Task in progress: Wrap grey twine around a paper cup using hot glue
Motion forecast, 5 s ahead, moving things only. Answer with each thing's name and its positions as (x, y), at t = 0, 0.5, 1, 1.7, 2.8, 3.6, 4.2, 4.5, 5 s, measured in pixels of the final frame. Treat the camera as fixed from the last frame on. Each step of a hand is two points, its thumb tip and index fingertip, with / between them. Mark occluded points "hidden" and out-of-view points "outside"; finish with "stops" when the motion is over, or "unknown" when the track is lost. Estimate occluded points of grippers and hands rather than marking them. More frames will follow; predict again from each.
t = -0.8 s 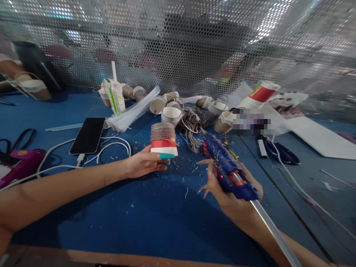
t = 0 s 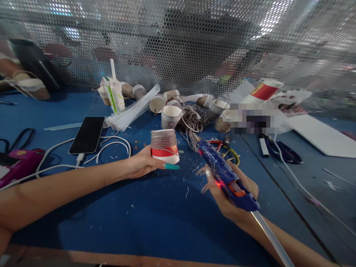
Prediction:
blue hot glue gun: (225, 175) (219, 173) (227, 178) (213, 185) (214, 184) (219, 172) (219, 155) (217, 156) (214, 152)
left hand: (170, 168)/(174, 148) (171, 160)/(171, 145) (170, 160)/(172, 146) (173, 166)/(175, 149) (172, 167)/(173, 148) (170, 161)/(171, 145) (171, 161)/(172, 145) (172, 161)/(174, 146) (174, 169)/(176, 149)
right hand: (206, 172)/(207, 168) (199, 171)/(204, 175) (204, 172)/(208, 176) (196, 181)/(201, 189) (199, 180)/(203, 192) (201, 170)/(206, 175) (217, 163)/(229, 156) (212, 161)/(233, 149) (186, 196)/(184, 188)

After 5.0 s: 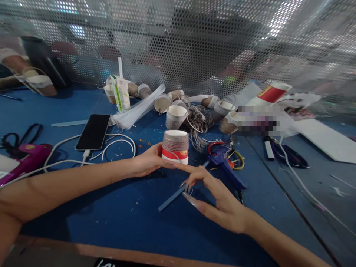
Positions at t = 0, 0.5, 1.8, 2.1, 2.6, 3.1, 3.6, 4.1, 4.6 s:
right hand: (191, 196)/(189, 189) (215, 174)/(207, 180) (225, 156)/(217, 168) (222, 161)/(213, 170) (224, 159)/(216, 167) (220, 159)/(212, 166) (219, 164)/(210, 172) (216, 163)/(206, 174) (219, 159)/(209, 167)

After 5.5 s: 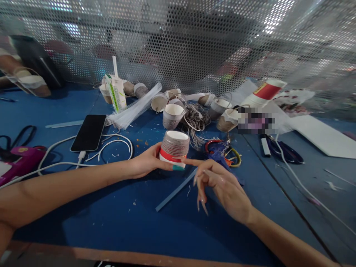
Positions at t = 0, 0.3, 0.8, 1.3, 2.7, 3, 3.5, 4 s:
left hand: (179, 170)/(179, 150) (179, 168)/(179, 149) (180, 167)/(180, 148) (182, 171)/(180, 150) (181, 162)/(174, 147) (180, 166)/(170, 147) (180, 162)/(170, 147) (180, 163)/(176, 146)
right hand: (209, 169)/(200, 176) (220, 166)/(210, 175) (206, 176)/(196, 180) (198, 183)/(194, 185) (200, 179)/(194, 182) (198, 189)/(193, 190) (198, 181)/(192, 183) (201, 181)/(196, 187)

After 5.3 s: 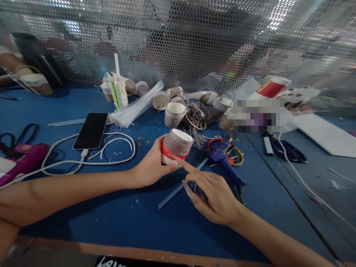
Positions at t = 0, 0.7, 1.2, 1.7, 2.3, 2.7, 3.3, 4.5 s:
red and white paper cup wrapped in twine: (177, 147) (178, 148) (172, 137) (170, 137) (164, 130) (164, 130) (164, 128) (161, 132)
strand of grey twine: hidden hidden (198, 134) (198, 134) (192, 136) (190, 133) (197, 114) (194, 119)
left hand: (179, 164)/(169, 135) (171, 161)/(170, 139) (158, 139)/(170, 128) (159, 143)/(164, 123) (171, 146)/(158, 122) (170, 146)/(158, 123) (170, 145)/(158, 122) (169, 144)/(151, 120)
right hand: (190, 186)/(188, 188) (195, 188)/(189, 187) (202, 175)/(195, 178) (213, 174)/(207, 179) (189, 142)/(192, 142) (188, 138)/(191, 147) (192, 105)/(207, 118) (189, 108)/(191, 121)

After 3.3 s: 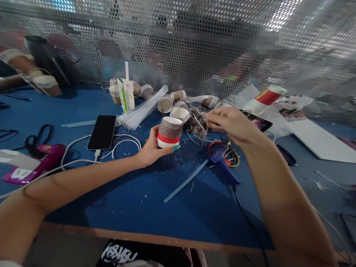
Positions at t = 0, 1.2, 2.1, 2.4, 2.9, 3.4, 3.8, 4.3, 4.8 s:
red and white paper cup wrapped in twine: (170, 133) (166, 135) (155, 126) (163, 131) (173, 138) (171, 139) (173, 140) stops
blue hot glue gun: (221, 162) (221, 162) (221, 162) (221, 162) (218, 157) (249, 144) (248, 147) (222, 157) (222, 173)
strand of grey twine: (200, 123) (198, 128) (182, 141) (192, 138) (194, 143) stops
left hand: (175, 148)/(164, 127) (174, 147)/(158, 124) (168, 137)/(148, 116) (172, 144)/(155, 122) (173, 146)/(172, 138) (170, 148)/(177, 142) (174, 155)/(177, 139) (174, 157)/(179, 146) (171, 155)/(177, 146)
right hand: (196, 113)/(209, 126) (193, 117)/(195, 127) (178, 139)/(165, 132) (195, 128)/(192, 125) (219, 169)/(223, 163) (233, 148)/(239, 150) (223, 144)/(224, 150) (199, 160)/(201, 161) (204, 171)/(206, 170)

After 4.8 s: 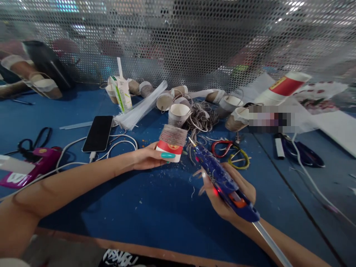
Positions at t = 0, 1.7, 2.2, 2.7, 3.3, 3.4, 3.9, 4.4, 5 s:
red and white paper cup wrapped in twine: (171, 143) (170, 145) (169, 143) (162, 132) (166, 136) (166, 135) (166, 133) (172, 146) (172, 148)
blue hot glue gun: (222, 182) hidden (214, 182) (230, 164) (241, 183) stops
strand of grey twine: (192, 145) (192, 145) (192, 145) (192, 145) (192, 145) (190, 143) (192, 140) (195, 138) (197, 142)
left hand: (166, 157)/(175, 146) (169, 163)/(178, 148) (169, 159)/(178, 147) (170, 144)/(169, 129) (170, 147)/(172, 139) (170, 147)/(172, 139) (169, 144)/(172, 136) (176, 162)/(171, 128) (177, 166)/(175, 133)

